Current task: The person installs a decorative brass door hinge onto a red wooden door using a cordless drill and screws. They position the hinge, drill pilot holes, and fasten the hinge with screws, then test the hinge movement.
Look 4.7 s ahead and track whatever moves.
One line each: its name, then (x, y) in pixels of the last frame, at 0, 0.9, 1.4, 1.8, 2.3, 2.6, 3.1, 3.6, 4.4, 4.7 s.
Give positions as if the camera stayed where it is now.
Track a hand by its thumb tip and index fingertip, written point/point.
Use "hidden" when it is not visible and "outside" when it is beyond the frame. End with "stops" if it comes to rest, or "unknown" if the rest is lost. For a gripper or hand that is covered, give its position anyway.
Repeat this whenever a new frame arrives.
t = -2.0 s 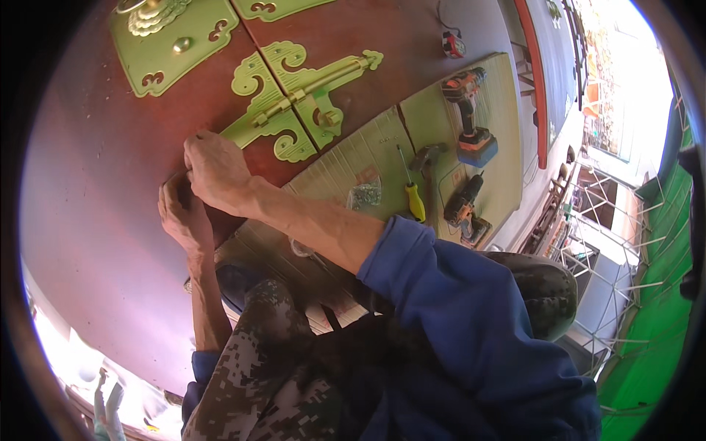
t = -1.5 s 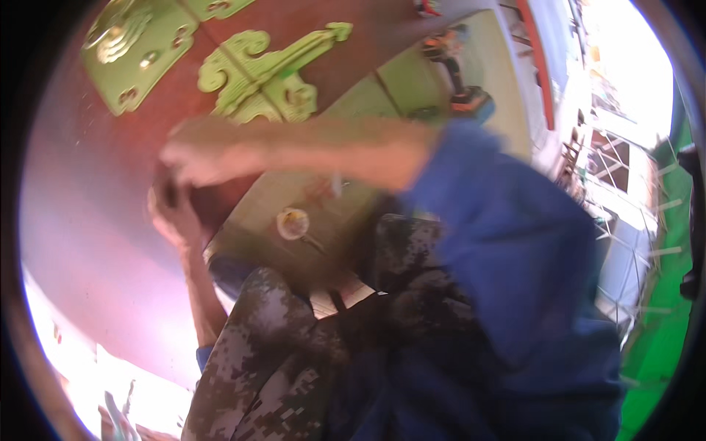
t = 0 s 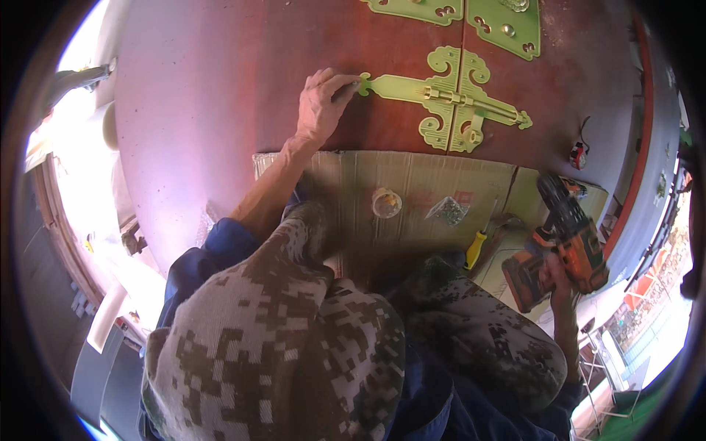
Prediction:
orange cordless drill with black battery: (565, 248) (516, 140) (518, 154) (497, 160) (493, 158) (513, 159) (507, 182) (505, 182) (479, 194) (477, 194)
left hand: (355, 87)/(356, 77) (365, 98)/(365, 79) (362, 59)/(387, 45) (363, 55)/(389, 42) (358, 54)/(384, 40) (346, 51)/(372, 36) (323, 41)/(362, 19) (323, 45)/(364, 25) (314, 53)/(354, 35) (305, 55)/(347, 29)
right hand: (546, 261)/(543, 262) (502, 154)/(471, 133) (520, 170)/(467, 145) (512, 167)/(449, 151) (506, 158)/(437, 162) (497, 173)/(445, 155) (486, 156)/(466, 157) (453, 216)/(489, 120) (485, 163)/(478, 109) (483, 162)/(476, 110)

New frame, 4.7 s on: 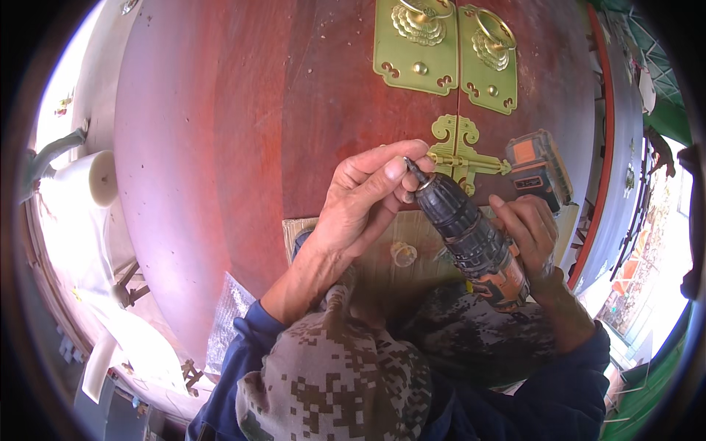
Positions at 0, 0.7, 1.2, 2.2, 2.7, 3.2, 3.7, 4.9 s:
orange cordless drill with black battery: (488, 245) (464, 232) (445, 218) (411, 203) (419, 204) (399, 175) (400, 175) (396, 181)
left hand: (390, 165)/(419, 144) (364, 172)/(357, 156) (378, 169)/(380, 157) (376, 174)/(382, 158) (377, 176)/(382, 160) (446, 201)/(447, 176) (435, 203)/(437, 169) (431, 186)/(432, 168)
right hand: (492, 224)/(493, 195) (450, 263)/(450, 230) (425, 241)/(424, 226) (401, 234)/(415, 188) (404, 230)/(405, 207) (397, 237)/(400, 216) (395, 235)/(397, 221) (395, 238)/(392, 244)

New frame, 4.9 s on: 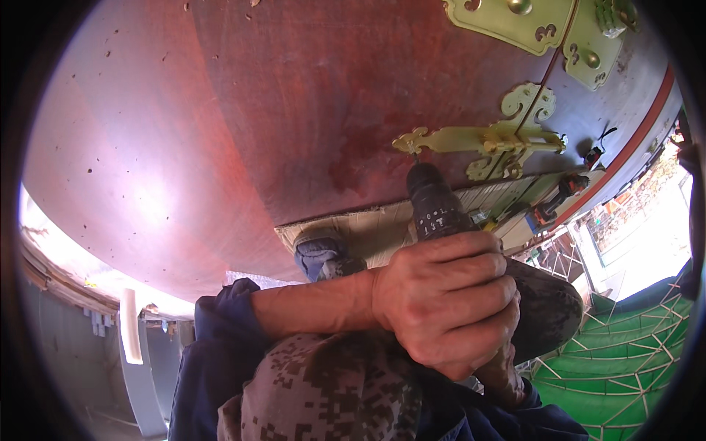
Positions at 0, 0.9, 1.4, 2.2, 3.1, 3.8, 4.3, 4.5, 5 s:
orange cordless drill with black battery: (439, 215) (439, 211) (436, 206) (437, 198) (424, 188) (587, 274) (502, 246) (494, 247) (485, 227)
left hand: (491, 326)/(503, 298) (491, 315)/(500, 291) (483, 305)/(499, 286) (483, 306)/(502, 281) (479, 304)/(492, 275) (393, 123)/(398, 115) (385, 116)/(387, 114) (413, 141)/(414, 130) (500, 251)/(502, 242)
right hand: (426, 291)/(419, 278) (436, 289)/(449, 265) (427, 294)/(447, 248) (433, 293)/(449, 249) (444, 268)/(465, 233) (565, 279)/(581, 267) (496, 244)/(507, 240) (490, 240)/(501, 235) (475, 240)/(492, 229)

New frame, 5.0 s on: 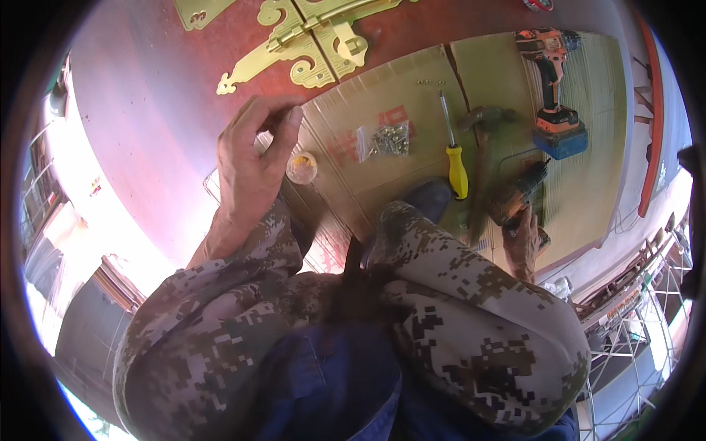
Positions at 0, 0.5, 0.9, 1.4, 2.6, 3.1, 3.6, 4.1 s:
orange cordless drill with blue battery: (550, 90) (550, 90) (550, 90) (544, 79) (581, 115) stops
left hand: (296, 112)/(296, 102) (294, 160)/(295, 153) (286, 149)/(286, 141) (283, 143)/(289, 139) (292, 168)/(292, 155) (362, 143)/(361, 135) (366, 140)/(364, 141) (377, 143)/(380, 135)
right hand: (508, 224)/(527, 201) (406, 172)/(407, 162) (428, 126)/(436, 117) (541, 95)/(562, 83) (363, 173)/(366, 162) (403, 146)/(419, 136) (387, 150)/(391, 138) (390, 145)/(398, 138)

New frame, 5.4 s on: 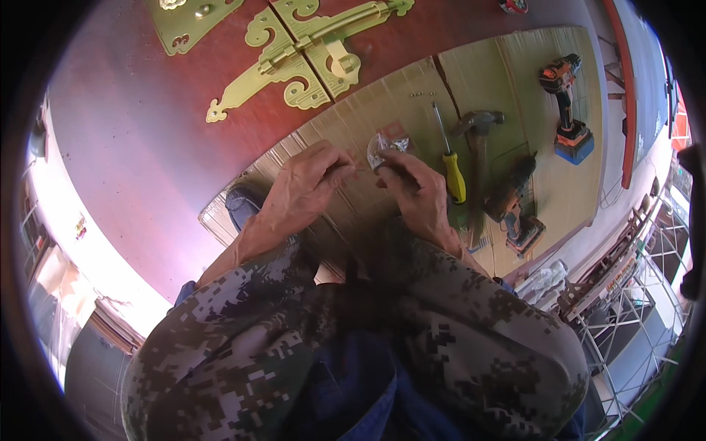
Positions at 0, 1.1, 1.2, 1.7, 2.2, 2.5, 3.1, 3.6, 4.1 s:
left hand: (350, 176)/(348, 169) (325, 201)/(322, 167) (326, 203)/(325, 170) (326, 201)/(327, 171) (328, 201)/(328, 170) (328, 199)/(327, 167) stops
right hand: (385, 172)/(384, 160) (344, 186)/(342, 177) (346, 183)/(342, 175) (349, 187)/(342, 183) (350, 188)/(341, 183) (355, 191)/(344, 186) (352, 187)/(348, 184) (354, 179)/(356, 174) (353, 180)/(362, 183)

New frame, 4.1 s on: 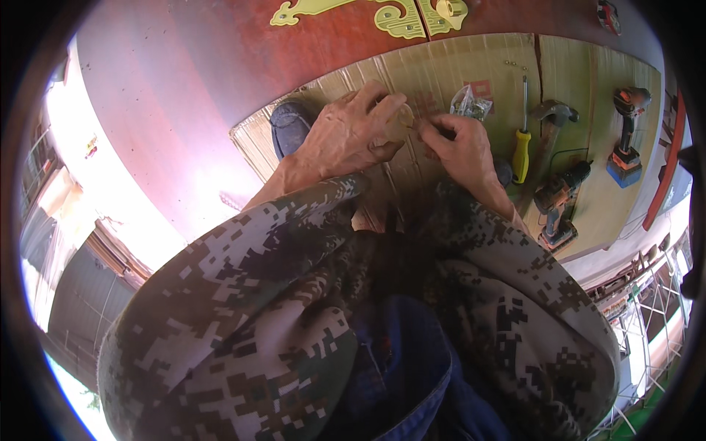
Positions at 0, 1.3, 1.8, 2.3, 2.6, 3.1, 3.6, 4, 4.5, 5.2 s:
small round cup of yellow paste: (398, 122) (393, 109) (394, 123) stops
small metal screw: (414, 123) (442, 117) (431, 88) (427, 76) (434, 69) (450, 73) (442, 67) (435, 71) (407, 9) (429, 48)
small brass washer: hidden hidden hidden hidden (505, 57) (465, 67) (448, 65) (438, 68) (411, 9) hidden
left hand: (390, 140)/(403, 98) (383, 133)/(394, 81) (429, 97)/(437, 98) (424, 81)/(430, 83) (427, 77)/(431, 74) (432, 82)/(439, 74) (423, 81)/(428, 65) (428, 78)/(437, 65) (396, 21)/(415, 14) (430, 53)/(435, 59)
right hand: (421, 126)/(426, 133) (452, 126)/(444, 127) (444, 102)/(418, 97) (508, 66)/(509, 61) (502, 60)/(507, 54) (479, 70)/(461, 60) (450, 69)/(445, 63) (464, 80)/(451, 80) (575, 188)/(568, 183) (607, 148)/(632, 151)

